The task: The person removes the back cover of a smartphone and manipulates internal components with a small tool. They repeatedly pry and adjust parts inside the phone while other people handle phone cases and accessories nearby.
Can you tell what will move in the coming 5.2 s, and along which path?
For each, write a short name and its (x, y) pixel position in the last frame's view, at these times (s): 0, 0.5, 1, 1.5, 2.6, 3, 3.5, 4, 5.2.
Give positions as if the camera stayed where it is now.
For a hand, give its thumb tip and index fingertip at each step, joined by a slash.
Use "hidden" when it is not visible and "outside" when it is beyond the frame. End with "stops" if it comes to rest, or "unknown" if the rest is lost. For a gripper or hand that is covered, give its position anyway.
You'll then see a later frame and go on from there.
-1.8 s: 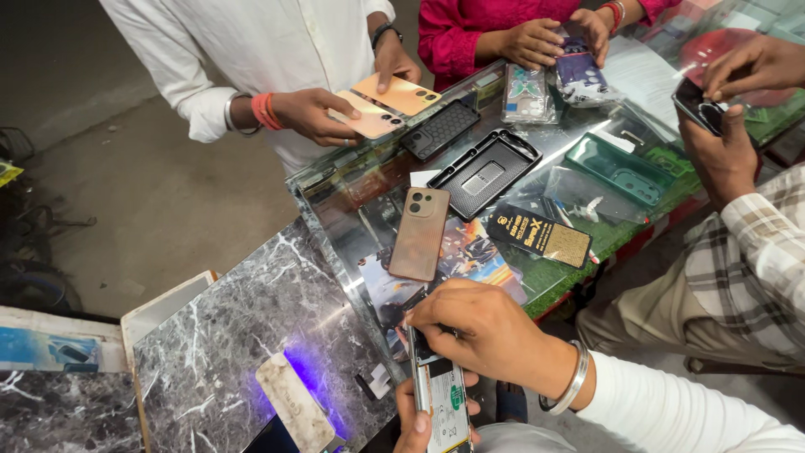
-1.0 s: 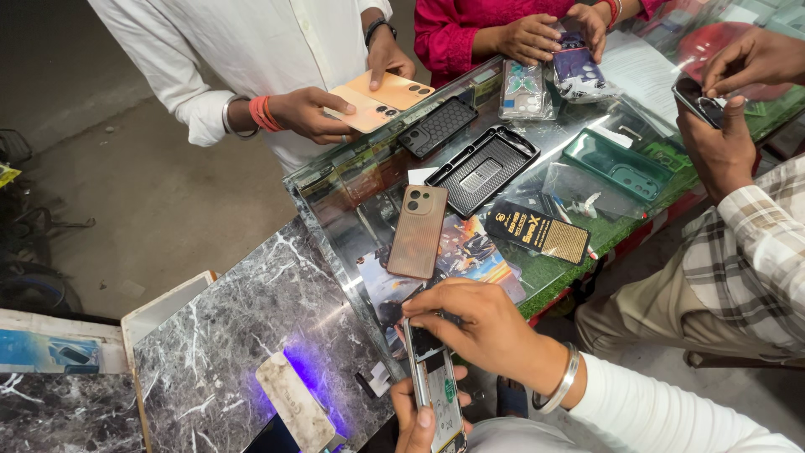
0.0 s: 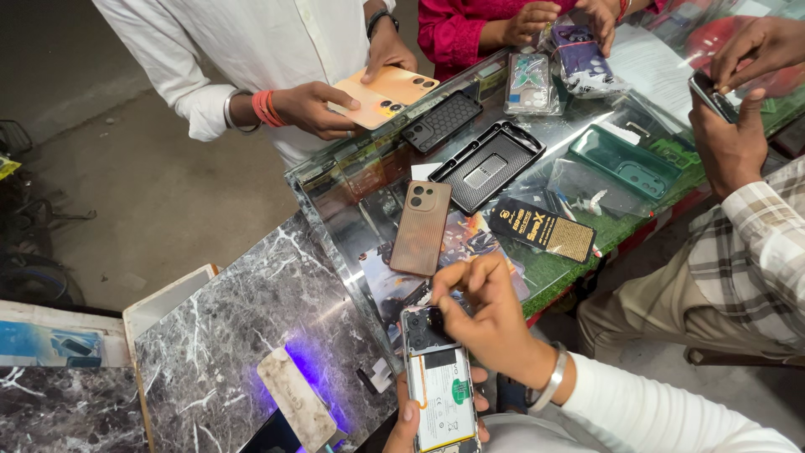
opened smartphone with exposed battery: (440, 380) (428, 375) (371, 326) (342, 360) (344, 384) (342, 384) (335, 375) (387, 370) (371, 378)
left hand: (405, 401)/(444, 356) (371, 390)/(430, 339) (336, 356)/(377, 290) (384, 391)/(322, 325) (401, 395)/(339, 333) (394, 392)/(333, 332) (387, 389)/(323, 341) (442, 385)/(381, 331) (420, 385)/(358, 337)
right hand: (446, 304)/(474, 288) (471, 271)/(471, 238) (472, 349)/(469, 342) (428, 393)/(430, 385) (423, 382)/(435, 374) (425, 386)/(437, 377) (429, 381)/(429, 352) (435, 394)/(464, 363) (433, 376)/(441, 373)

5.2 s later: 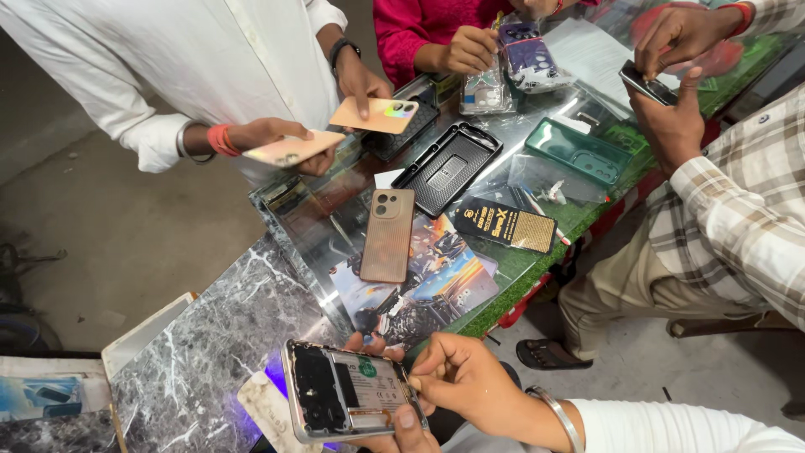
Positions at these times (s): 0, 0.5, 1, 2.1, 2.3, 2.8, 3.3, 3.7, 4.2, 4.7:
opened smartphone with exposed battery: (353, 391) (350, 388) (365, 382) (392, 339) (391, 338) (346, 359) (343, 361) (347, 357) (347, 357) (354, 379)
left hand: (401, 392)/(338, 351) (404, 390)/(331, 366) (413, 391)/(337, 375) (433, 357)/(383, 341) (428, 357)/(380, 336) (348, 380)/(329, 340) (330, 381)/(338, 329) (313, 401)/(343, 322) (315, 399)/(346, 320) (378, 429)/(339, 352)
right hand: (418, 381)/(425, 377) (419, 387)/(425, 383) (417, 383)/(427, 374) (445, 355)/(455, 343) (444, 357)/(468, 336) (424, 374)/(441, 342) (463, 352)/(464, 342) (483, 397)/(481, 398) (465, 387)/(460, 373) (414, 374)/(418, 369)

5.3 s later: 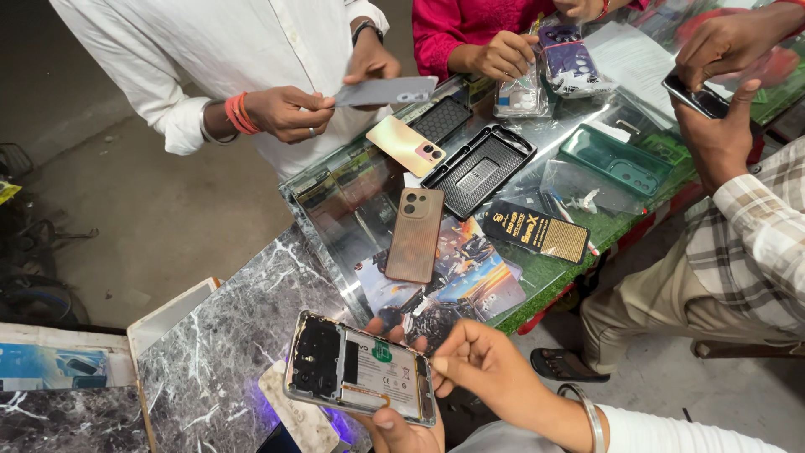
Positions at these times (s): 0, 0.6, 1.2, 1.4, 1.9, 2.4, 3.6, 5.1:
opened smartphone with exposed battery: (361, 371) (365, 365) (374, 363) (360, 365) (395, 372) (407, 359) (396, 355) (398, 345)
left hand: (416, 411)/(353, 348) (416, 402)/(356, 343) (410, 395)/(355, 338) (408, 401)/(355, 345) (407, 399)/(358, 347) (434, 387)/(377, 347) (400, 382)/(380, 341) (364, 356)/(396, 310)
right hand: (440, 363)/(445, 359) (442, 362)/(448, 356) (431, 370)/(445, 361) (445, 358)/(448, 354) (440, 371)/(439, 364) (459, 356)/(445, 340) (465, 341)/(479, 330) (463, 375)/(479, 370)

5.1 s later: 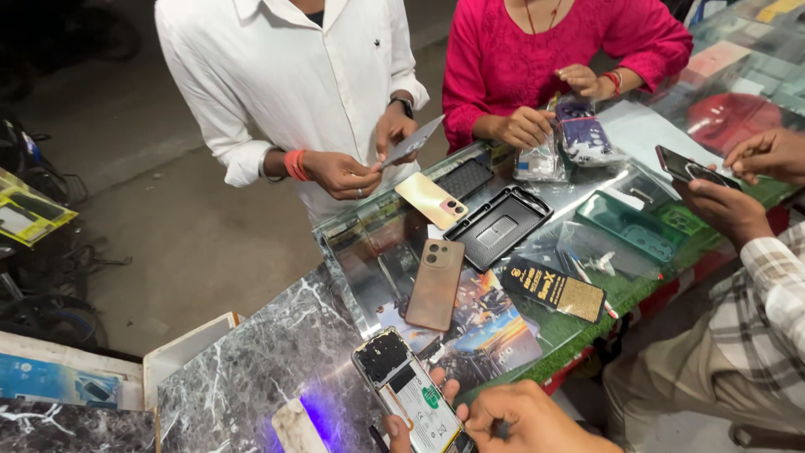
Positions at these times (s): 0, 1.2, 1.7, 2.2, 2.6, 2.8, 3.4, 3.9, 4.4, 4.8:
opened smartphone with exposed battery: (410, 395) (395, 404) (421, 408) (428, 410) (427, 412) (433, 413) (415, 410) (437, 413) (445, 421) (446, 426)
left hand: (376, 404)/(410, 358) (368, 419)/(396, 372) (414, 424)/(414, 387) (417, 421)/(423, 391) (405, 419)/(414, 378) (411, 421)/(422, 380) (374, 421)/(415, 373) (401, 438)/(425, 380) (434, 450)/(438, 407) (434, 447)/(438, 406)
right hand: (476, 433)/(493, 430) (475, 425)/(476, 422) (473, 436)/(496, 427) (491, 407)/(507, 392) (656, 352)/(640, 334) (794, 338)/(756, 307) (603, 448)/(562, 418) (525, 390)/(513, 372) (473, 403)/(500, 396) (499, 380)/(509, 364)

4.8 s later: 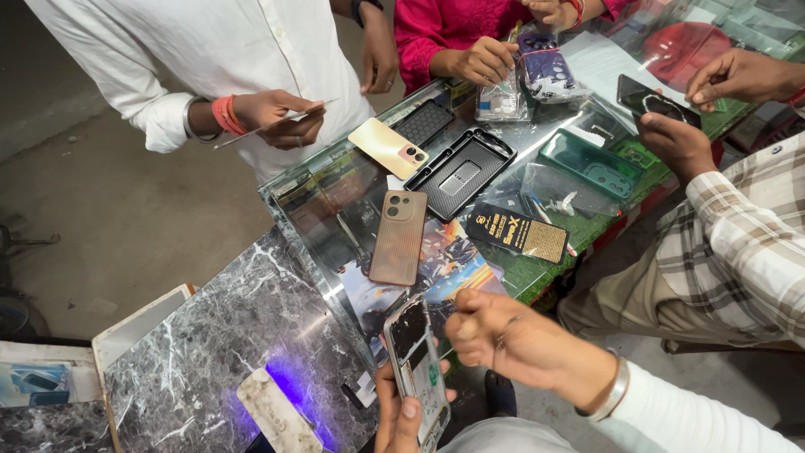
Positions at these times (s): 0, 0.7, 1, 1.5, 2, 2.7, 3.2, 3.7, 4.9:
opened smartphone with exposed battery: (418, 374) (400, 373) (402, 373) (401, 368) (412, 376) (413, 373) (411, 365) (406, 367) (436, 387)
left hand: (408, 395)/(409, 356) (360, 385)/(397, 337) (361, 377)/(396, 334) (360, 377)/(395, 331) (393, 399)/(397, 347) (409, 393)/(409, 362) (412, 380)/(400, 351) (399, 375)/(396, 349) (449, 420)/(435, 345)
right hand: (468, 327)/(477, 311) (605, 378)/(587, 367) (578, 376)/(567, 379) (519, 352)/(519, 342) (443, 350)/(435, 333) (430, 341)/(430, 332) (431, 341)/(434, 335) (464, 303)/(467, 317) (458, 328)/(446, 306)

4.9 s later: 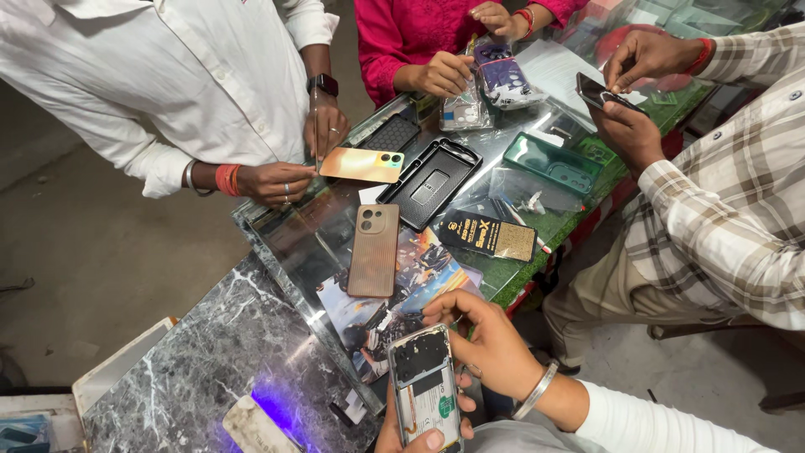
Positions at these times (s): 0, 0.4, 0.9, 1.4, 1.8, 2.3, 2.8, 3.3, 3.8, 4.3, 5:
opened smartphone with exposed battery: (426, 396) (395, 402) (420, 406) (411, 400) (411, 392) (416, 391) (418, 393) (413, 389) (424, 391) (404, 397) (417, 395)
left hand: (440, 427)/(422, 354) (421, 429)/(396, 362) (432, 436)/(420, 364) (375, 417)/(417, 361) (367, 408)/(405, 355) (376, 406)/(410, 357) (382, 405)/(411, 364) (381, 405)/(397, 361) (411, 409)/(417, 379) (366, 412)/(398, 363) (382, 409)/(413, 361)
right hand: (442, 335)/(428, 314) (490, 275)/(486, 261) (456, 392)/(442, 369) (456, 363)/(446, 346) (438, 366)/(445, 360) (437, 362)/(445, 355) (437, 363)/(445, 357) (435, 356)/(438, 334) (439, 350)/(461, 329) (503, 333)/(506, 321) (436, 359)/(445, 352)

